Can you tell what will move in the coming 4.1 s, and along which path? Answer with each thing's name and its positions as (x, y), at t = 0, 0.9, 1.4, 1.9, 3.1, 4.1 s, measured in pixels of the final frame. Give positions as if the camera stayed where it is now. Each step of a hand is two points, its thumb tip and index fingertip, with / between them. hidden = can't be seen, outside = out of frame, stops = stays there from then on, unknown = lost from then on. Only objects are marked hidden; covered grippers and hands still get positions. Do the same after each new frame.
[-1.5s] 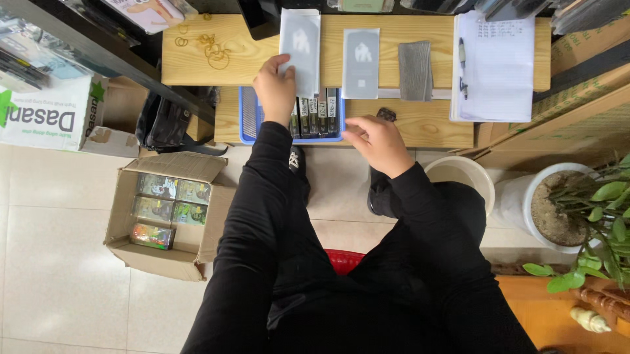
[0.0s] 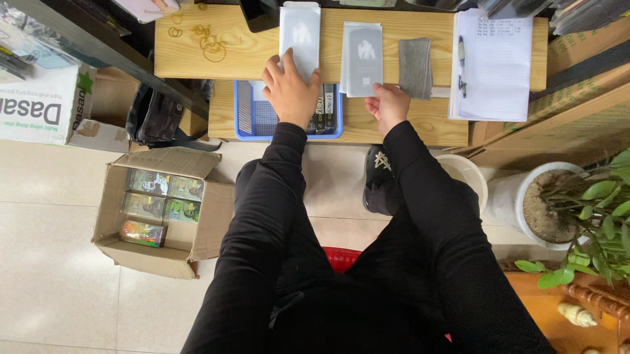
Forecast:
white translucent sleeve: (365, 61) (328, 95) (341, 107) (348, 109) (396, 165) (379, 167)
black glass screen protector with gorilla print: hidden hidden hidden (350, 57) (447, 98) (396, 126)
left hand: (318, 77)/(289, 56) (293, 72)/(341, 61) (320, 86)/(366, 97) (327, 91)/(374, 109) (386, 156)/(421, 168) (369, 123)/(415, 141)
right hand: (375, 85)/(378, 89) (353, 127)/(355, 134) (336, 148)/(340, 158) (344, 150)/(341, 150) (508, 79)/(476, 48) (438, 90)/(407, 75)

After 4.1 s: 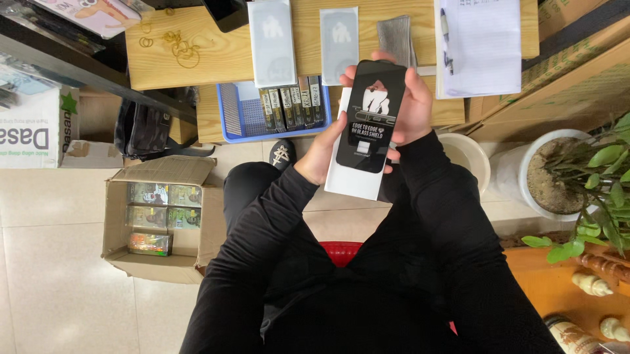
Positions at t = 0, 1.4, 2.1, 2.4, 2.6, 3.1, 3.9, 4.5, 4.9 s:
white translucent sleeve: (354, 162) (284, 104) (296, 110) (316, 117) (297, 112) (289, 94) (310, 117) (294, 80) (329, 99)
black glass screen protector with gorilla print: (371, 116) (311, 105) (322, 111) (341, 128) (321, 113) (316, 109) (334, 122) (318, 111) (343, 131)
left hand: (343, 116)/(394, 129) (283, 84)/(327, 79) (296, 88)/(336, 86) (323, 103)/(364, 116) (299, 87)/(340, 89) (283, 85)/(334, 79) (317, 96)/(345, 91) (289, 86)/(337, 83) (332, 104)/(359, 103)
right hand: (410, 74)/(376, 61) (318, 170)/(297, 132) (331, 157)/(308, 118) (372, 124)/(362, 68) (338, 163)/(321, 114) (321, 171)/(295, 136) (334, 163)/(318, 113) (322, 170)/(296, 134) (355, 136)/(335, 90)

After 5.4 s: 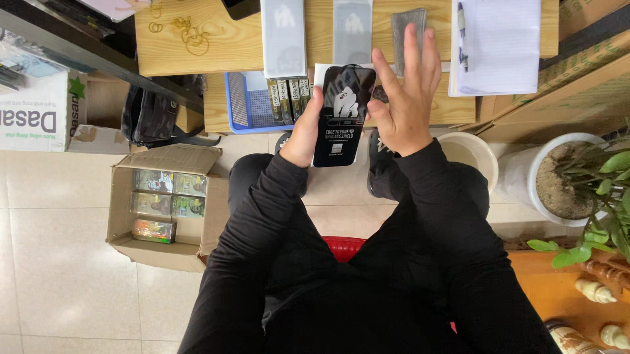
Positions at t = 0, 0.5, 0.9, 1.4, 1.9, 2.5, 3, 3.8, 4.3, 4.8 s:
white translucent sleeve: (321, 84) (315, 80) (300, 66) (297, 62) (291, 58) (319, 138) (305, 124) (307, 123) (312, 124) (288, 93)
black glass screen protector with gorilla print: (344, 116) (343, 113) (331, 105) (328, 104) (322, 105) (301, 83) (278, 76) (289, 83) (288, 83) (304, 86)
left hand: (319, 91)/(363, 91) (315, 86)/(366, 92) (301, 76)/(335, 74) (292, 72)/(342, 68) (286, 70)/(326, 63) (263, 73)/(325, 66) (237, 72)/(290, 50) (247, 79)/(300, 65) (248, 77)/(304, 64) (277, 66)/(294, 62)
right hand: (375, 110)/(375, 54) (370, 113)/(373, 57) (360, 128)/(355, 69) (357, 125)/(351, 74) (336, 177)/(344, 78) (318, 143)/(332, 97) (322, 141)/(325, 107) (316, 155)/(310, 120) (315, 166)/(306, 129) (327, 176)/(307, 142)

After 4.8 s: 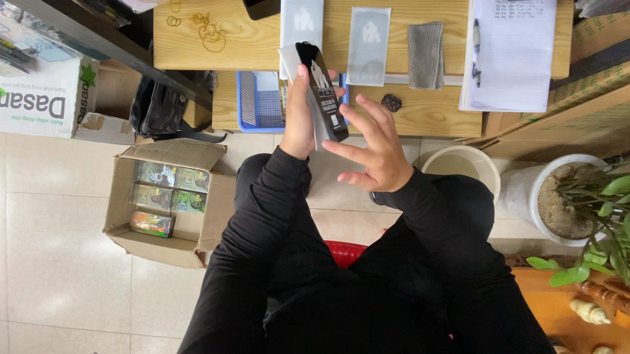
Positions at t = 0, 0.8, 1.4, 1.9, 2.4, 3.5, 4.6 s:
white translucent sleeve: (307, 98) (363, 116) (382, 114) (348, 91) (357, 96) (355, 97) (361, 105)
black glass screen protector with gorilla print: (324, 92) (380, 114) (398, 120) (438, 117) (435, 115) (420, 118) (408, 125)
left hand: (300, 71)/(315, 68) (387, 154)/(366, 67) (390, 163)/(385, 84) (364, 105)/(343, 63) (373, 114)/(355, 71) (359, 102)/(356, 72) (373, 113)/(370, 81)
right hand: (343, 182)/(324, 148) (412, 127)/(396, 83) (406, 107)/(394, 73) (506, 98)/(438, 61) (502, 88)/(437, 61) (471, 86)/(414, 70) (461, 87)/(399, 76)

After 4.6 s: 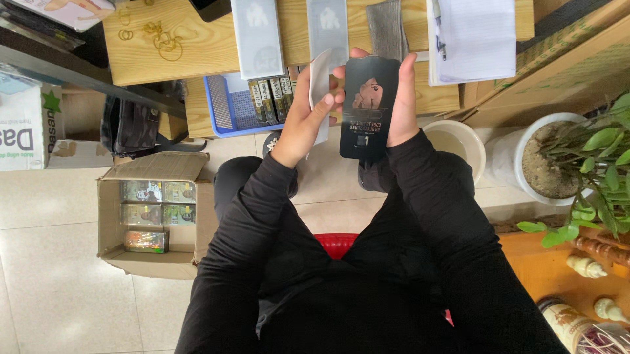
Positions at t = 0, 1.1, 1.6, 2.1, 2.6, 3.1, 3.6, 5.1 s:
white translucent sleeve: (320, 93) (320, 92) (317, 90) (346, 95) (303, 99) stops
black glass screen protector with gorilla print: (369, 108) (368, 112) (367, 115) (360, 97) (335, 99) stops
left hand: (332, 101)/(326, 67) (333, 102)/(327, 65) (329, 101)/(321, 63) (359, 121)/(343, 75) (312, 100)/(351, 94) (309, 107)/(353, 101) (308, 105)/(353, 101) (311, 101)/(352, 95)
right hand: (414, 61)/(353, 58) (414, 68)/(352, 63) (412, 73)/(351, 68) (368, 78)/(361, 46) (368, 77)/(364, 48) (365, 88)/(365, 54) (363, 90)/(364, 55) (364, 95)/(353, 57)

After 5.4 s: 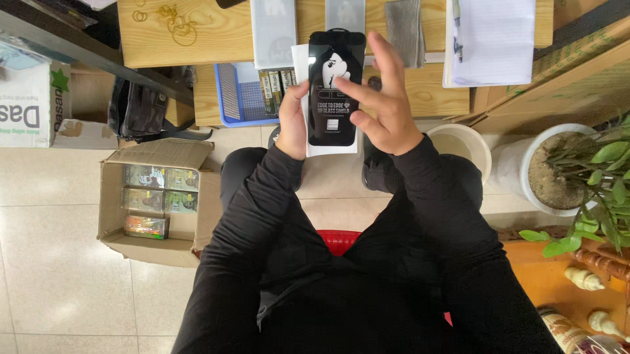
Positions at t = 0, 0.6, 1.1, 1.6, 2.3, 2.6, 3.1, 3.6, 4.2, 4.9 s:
white translucent sleeve: (305, 98) (274, 97) (279, 98) (326, 92) (276, 94) (271, 94) (303, 131) (341, 116) (341, 96) (357, 149)
black glass screen protector with gorilla print: (335, 89) (294, 65) (309, 82) (352, 102) (298, 68) (290, 63) (296, 65) (370, 121) (437, 84) (411, 76)
left hand: (308, 87)/(342, 79) (267, 67)/(310, 50) (282, 83)/(330, 64) (332, 96)/(364, 105) (272, 67)/(315, 52) (264, 63)/(310, 50) (270, 63)/(313, 49) (353, 96)/(391, 123) (337, 96)/(335, 107) (372, 136)/(378, 137)
right hand: (355, 118)/(335, 85) (318, 149)/(305, 132) (395, 78)/(401, 103) (375, 103)/(380, 48) (306, 172)/(282, 134) (313, 166)/(288, 128) (364, 97)/(349, 69) (421, 106)/(358, 71) (512, 48)/(430, 34) (475, 41)/(414, 13)

